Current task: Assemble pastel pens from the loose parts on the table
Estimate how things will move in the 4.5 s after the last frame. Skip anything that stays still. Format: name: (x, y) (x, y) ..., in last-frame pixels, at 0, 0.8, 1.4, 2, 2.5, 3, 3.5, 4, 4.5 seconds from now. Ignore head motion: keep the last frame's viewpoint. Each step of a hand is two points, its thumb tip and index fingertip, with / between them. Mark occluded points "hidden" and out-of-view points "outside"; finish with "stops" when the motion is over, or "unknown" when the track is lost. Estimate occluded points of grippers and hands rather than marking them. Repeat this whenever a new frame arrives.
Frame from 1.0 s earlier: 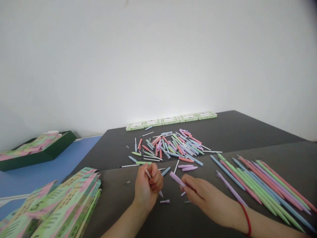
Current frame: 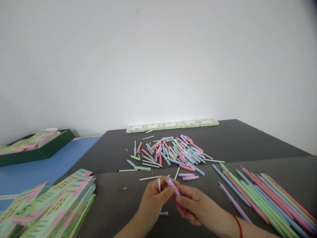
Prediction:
purple pen barrel: (173, 187) (163, 182) (163, 179) (163, 176) stops
purple pen tip section with refill: (159, 186) (161, 177) (161, 174) (161, 171) stops
blue pen barrel: hidden hidden hidden hidden hidden hidden hidden (157, 158) (173, 210)
pink pen barrel: (187, 168) (187, 168) (187, 168) (187, 168) (187, 168) (187, 168) (167, 190) (173, 188) (173, 188)
left hand: (175, 188)/(177, 187) (165, 185)/(163, 187) (166, 177)/(169, 177) (150, 143)/(148, 140) (142, 148)/(141, 146) (151, 158)/(149, 160) (147, 157)/(146, 153) (149, 159)/(149, 158) (175, 215)/(178, 215)
right hand: (174, 197)/(173, 203) (171, 150)/(171, 146) (168, 160)/(169, 159) (178, 150)/(176, 153) (187, 152)/(184, 151) unknown

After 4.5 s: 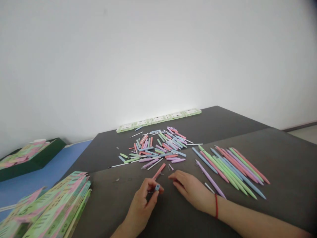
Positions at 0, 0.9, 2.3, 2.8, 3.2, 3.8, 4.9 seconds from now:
blue pen barrel: (157, 188) (164, 200) (157, 194) (138, 161) (144, 150) hidden hidden
white ink refill: hidden (200, 190) (170, 191) (194, 164) (194, 145) stops
left hand: (158, 191)/(160, 190) (163, 203)/(166, 199) (158, 199)/(163, 195) (137, 162)/(137, 165) (141, 153)/(142, 154) (141, 150)/(141, 149) (148, 152)/(148, 152)
right hand: (176, 183)/(168, 182) (208, 189)/(205, 193) (173, 195)/(169, 197) (199, 176)/(193, 172) (190, 155)/(189, 155) (170, 146)/(170, 144) (168, 147)/(168, 147)

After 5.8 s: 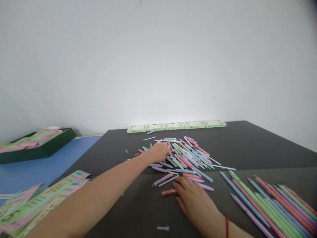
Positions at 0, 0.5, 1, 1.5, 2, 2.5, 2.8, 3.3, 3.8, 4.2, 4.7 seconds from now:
blue pen barrel with print: hidden (164, 156) (157, 197) (179, 227) (185, 235) (177, 217) (166, 196) (165, 197) (180, 232) (186, 236) (171, 213)
left hand: (170, 157)/(170, 153) (161, 153)/(162, 152) (161, 177)/(164, 177) (178, 231)/(187, 225) (182, 235)/(194, 232) (178, 219)/(181, 213) (161, 187)/(158, 183) (160, 190)/(159, 185) (178, 236)/(190, 232) outside/(194, 236) (172, 217)/(176, 211)
right hand: (180, 196)/(171, 189) (185, 188)/(177, 183) (189, 181)/(183, 180) (194, 198)/(184, 194) (195, 191)/(188, 189) (189, 211)/(172, 203) (179, 219)/(168, 209) (178, 215)/(169, 205) (178, 226)/(170, 225) (178, 233)/(165, 221) (181, 228)/(170, 222)

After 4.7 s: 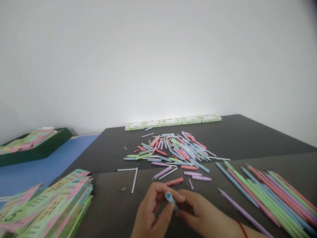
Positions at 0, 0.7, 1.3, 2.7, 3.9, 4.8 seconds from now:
blue pen barrel with print: (171, 201) (152, 188) (157, 187) (166, 197) (163, 202) hidden
white ink refill: (168, 173) (168, 173) (176, 176) (171, 192) (169, 203) (171, 197)
left hand: (173, 204)/(176, 198) (153, 182)/(160, 188) (159, 186)/(163, 192) (172, 199)/(179, 193) (164, 206)/(170, 208) (169, 202)/(176, 200)
right hand: (181, 213)/(171, 209) (183, 169)/(181, 170) (190, 172)/(189, 176) (175, 190)/(176, 191) (177, 207)/(175, 208) (175, 198)/(174, 199)

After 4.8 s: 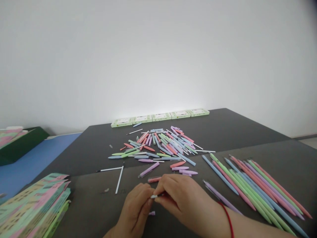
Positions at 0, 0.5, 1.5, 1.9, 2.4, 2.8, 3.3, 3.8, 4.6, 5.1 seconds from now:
white ink refill: (154, 196) (149, 182) (156, 184) (157, 185) (141, 174) (135, 171) (138, 172) (141, 173) stops
small metal spring: hidden hidden (158, 183) (159, 183) (159, 171) (173, 176) stops
left hand: (152, 201)/(160, 199) (147, 187)/(152, 192) (152, 188)/(157, 194) (153, 190)/(159, 196) (142, 178)/(147, 189) (136, 176)/(141, 186) (139, 176)/(144, 186) (141, 176)/(146, 187) stops
right hand: (158, 198)/(156, 198) (170, 192)/(166, 192) (160, 178)/(164, 182) (160, 182)/(162, 184) (167, 175)/(165, 173) (175, 171)/(172, 173) (159, 158)/(159, 160) (152, 156)/(151, 159) (141, 161)/(146, 163) (143, 170)/(144, 170)

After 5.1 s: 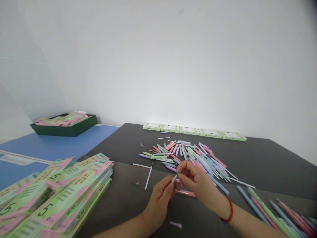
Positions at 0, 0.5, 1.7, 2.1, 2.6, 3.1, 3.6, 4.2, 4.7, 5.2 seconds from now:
white ink refill: (174, 178) (173, 176) (173, 178) (172, 178) (173, 178) (174, 180) (175, 183) (181, 182) (186, 191) (187, 193)
blue pen tip section: hidden hidden (193, 153) (199, 148) (202, 149) (196, 165) (186, 169) (196, 174) (203, 192) (204, 196)
left hand: (175, 181)/(179, 193) (173, 181)/(176, 193) (172, 182)/(175, 195) (172, 183)/(175, 195) (172, 184)/(176, 195) (175, 184)/(177, 196) (175, 187)/(179, 198) (176, 188)/(181, 189) (181, 192)/(180, 199) (181, 194)/(179, 200)
right hand: (177, 175)/(178, 175) (184, 178)/(179, 171) (191, 151)/(196, 155) (198, 147)/(201, 149) (199, 148)/(205, 151) (196, 163)/(197, 164) (187, 169)/(187, 168) (196, 177)/(196, 179) (207, 196)/(204, 196) (208, 198)/(206, 204)

